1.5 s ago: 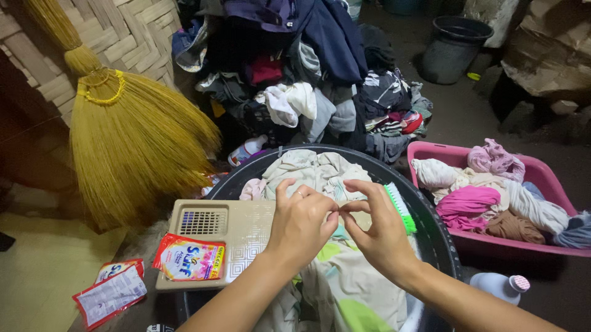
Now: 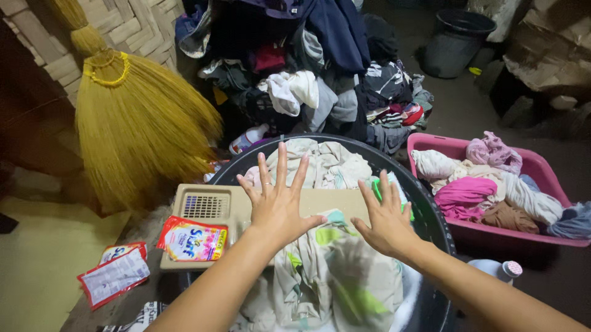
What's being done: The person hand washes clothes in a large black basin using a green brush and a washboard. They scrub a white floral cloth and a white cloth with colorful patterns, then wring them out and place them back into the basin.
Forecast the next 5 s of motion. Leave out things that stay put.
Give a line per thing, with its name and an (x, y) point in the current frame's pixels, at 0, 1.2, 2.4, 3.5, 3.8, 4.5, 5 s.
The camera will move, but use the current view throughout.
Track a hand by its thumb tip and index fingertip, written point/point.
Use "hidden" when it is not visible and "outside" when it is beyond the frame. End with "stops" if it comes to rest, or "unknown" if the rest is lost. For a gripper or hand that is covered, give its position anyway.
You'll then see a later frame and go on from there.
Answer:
white cloth with green and teal patches: (337, 267) (326, 279) (312, 265) (252, 294) (232, 291) (232, 281) (247, 320)
white garment with blue trim: hidden hidden hidden (314, 285) (353, 291) (349, 301) (349, 301)
white garment with pink-red print: hidden hidden hidden hidden hidden (315, 324) (354, 258)
left hand: (325, 223)/(304, 154) outside/(303, 320) (311, 211)/(316, 219) (307, 307)/(318, 290) (276, 300)/(275, 298) (262, 286)/(266, 275) (310, 272)/(317, 262)
right hand: (354, 224)/(363, 184) outside/(332, 317) (323, 296)/(335, 276) (401, 238)/(380, 240) (361, 271)/(369, 273) (308, 319)/(305, 312) (363, 251)/(369, 242)

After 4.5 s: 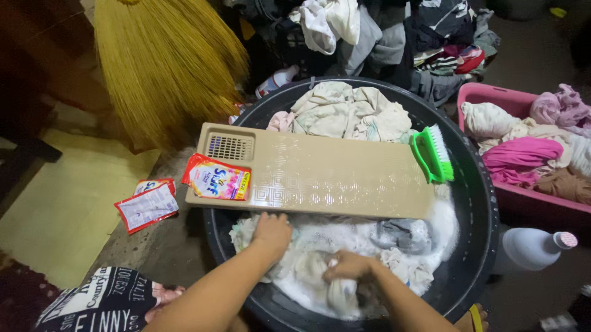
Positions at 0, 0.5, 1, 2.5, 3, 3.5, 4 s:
green scrub brush: (431, 155) (431, 155) (431, 155) (431, 155) (431, 155) (427, 151) (262, 179)
white floral cloth: hidden hidden (298, 264) (308, 227) (339, 198) (332, 194) (340, 192)
white cloth with green and teal patches: (251, 238) (274, 251) stops
white garment with pink-red print: (332, 284) (385, 224) (384, 261) (368, 260) stops
left hand: (281, 243)/(285, 233) (333, 235)/(341, 225) (311, 235)/(304, 233) (347, 188)/(349, 181) (294, 140)/(291, 123) (277, 176)/(249, 165) (247, 179)/(240, 174)
right hand: (326, 279)/(323, 271) (401, 220)/(408, 210) (397, 246)/(394, 240) (341, 201)/(347, 192) (416, 172)/(408, 172) (412, 170)/(431, 167) (285, 201)/(281, 181)

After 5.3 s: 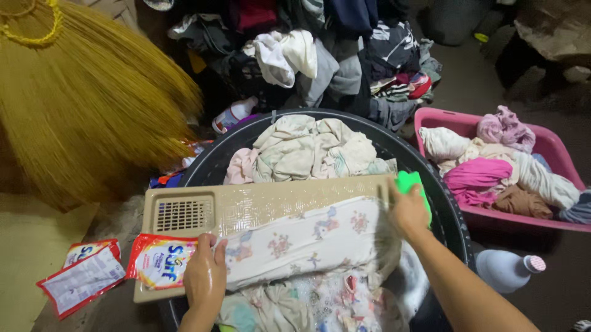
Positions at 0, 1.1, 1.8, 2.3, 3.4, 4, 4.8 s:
green scrub brush: (413, 192) (247, 232) (336, 186) (260, 162) (305, 194) (227, 248) (335, 155)
white floral cloth: (309, 243) (320, 215) (307, 213) (309, 210) (311, 212) (316, 211) (319, 217)
left hand: (224, 240)/(213, 240) (244, 260)/(227, 252) (222, 266)/(213, 267) (228, 265)/(220, 270) (227, 263)/(218, 266) (229, 267)/(222, 270) (253, 234)/(236, 224)
right hand: (389, 207)/(389, 184) (275, 249)/(268, 223) (329, 219)/(333, 215) (267, 191)/(276, 179) (321, 227)/(325, 219) (277, 242)/(278, 220) (334, 176)/(337, 152)

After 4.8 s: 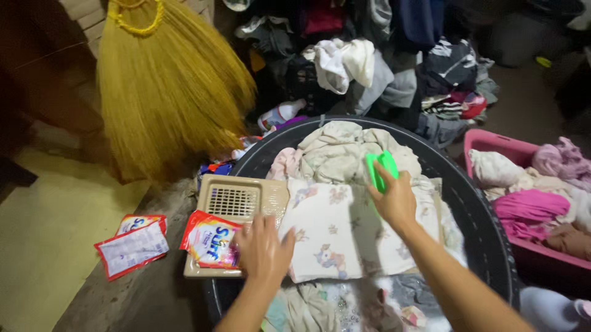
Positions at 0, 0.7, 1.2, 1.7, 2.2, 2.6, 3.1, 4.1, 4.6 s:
green scrub brush: (382, 172) (373, 217) (367, 209) (381, 218) (456, 212) (358, 195) (325, 226) (280, 252) (294, 245)
white floral cloth: (356, 231) (334, 212) (330, 215) (332, 219) (346, 219) (335, 204) (343, 206) (338, 209) (346, 207)
left hand: (288, 237)/(273, 224) (252, 196)/(255, 193) (243, 198)/(248, 199) (243, 205)/(247, 209) (271, 188)/(278, 189) (283, 222)/(279, 196) (276, 230)/(279, 196) (270, 235)/(277, 201) (271, 237)/(277, 203)
right hand: (370, 192)/(376, 169) (356, 240)/(357, 214) (357, 240)/(352, 227) (363, 244)/(365, 232) (428, 222)/(439, 225) (348, 222)/(358, 215) (335, 246)/(338, 229) (323, 264)/(324, 253) (320, 248)/(319, 235)

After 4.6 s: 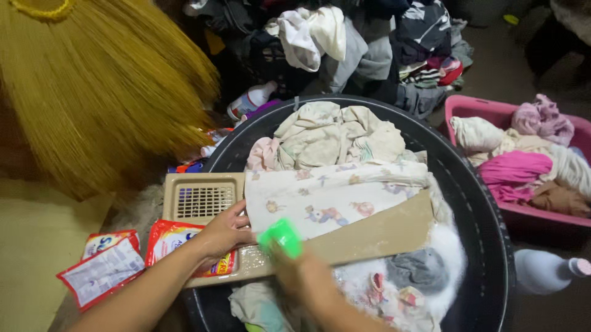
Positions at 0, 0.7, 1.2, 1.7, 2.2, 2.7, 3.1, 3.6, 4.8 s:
green scrub brush: (281, 240) (463, 137) (443, 253) (381, 223) (285, 243) (303, 200) (292, 203) (361, 176) (383, 177)
white floral cloth: (331, 196) (367, 149) (373, 213) (373, 201) (367, 227) (368, 218) (368, 218) (353, 222) (353, 232)
left hand: (253, 238)/(256, 199) (303, 119)/(307, 119) (307, 208)/(310, 212) (312, 197)/(302, 187) (278, 264)/(269, 257) (271, 262)/(262, 260) (266, 255)/(262, 259) (262, 257)/(258, 261) (328, 196)/(313, 184)
right hand: (307, 239)/(306, 226) (446, 166)/(448, 144) (420, 250)/(425, 232) (359, 250)/(367, 239) (300, 257)/(303, 221) (333, 193)/(345, 187) (317, 205)/(321, 194) (349, 204)/(356, 197) (367, 184)/(375, 161)

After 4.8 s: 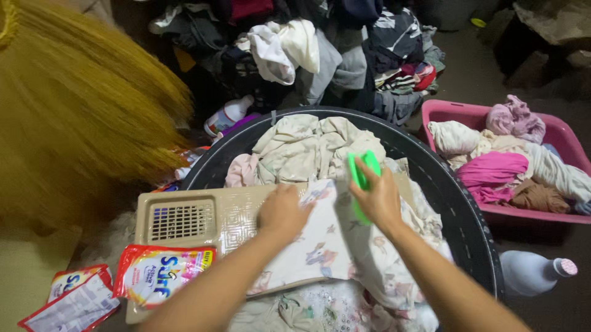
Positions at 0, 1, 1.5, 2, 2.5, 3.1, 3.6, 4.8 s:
green scrub brush: (364, 181) (316, 203) (333, 200) (345, 202) (424, 214) (248, 206) (281, 208) (388, 229)
white floral cloth: (337, 240) (310, 251) (310, 249) (311, 247) (304, 247) (310, 224) (301, 226) (293, 228)
left hand: (310, 205)/(294, 193) (210, 228)/(203, 228) (221, 230)/(208, 232) (225, 228)/(219, 231) (231, 220)/(225, 225) (226, 219)/(230, 215) (216, 226)/(207, 224) (211, 238)/(204, 236)
right hand: (349, 190)/(355, 166) (316, 237)/(317, 215) (326, 235)/(326, 218) (332, 229)/(333, 212) (405, 228)/(399, 207) (290, 241)/(288, 226) (301, 237)/(291, 221) (366, 255)/(367, 225)

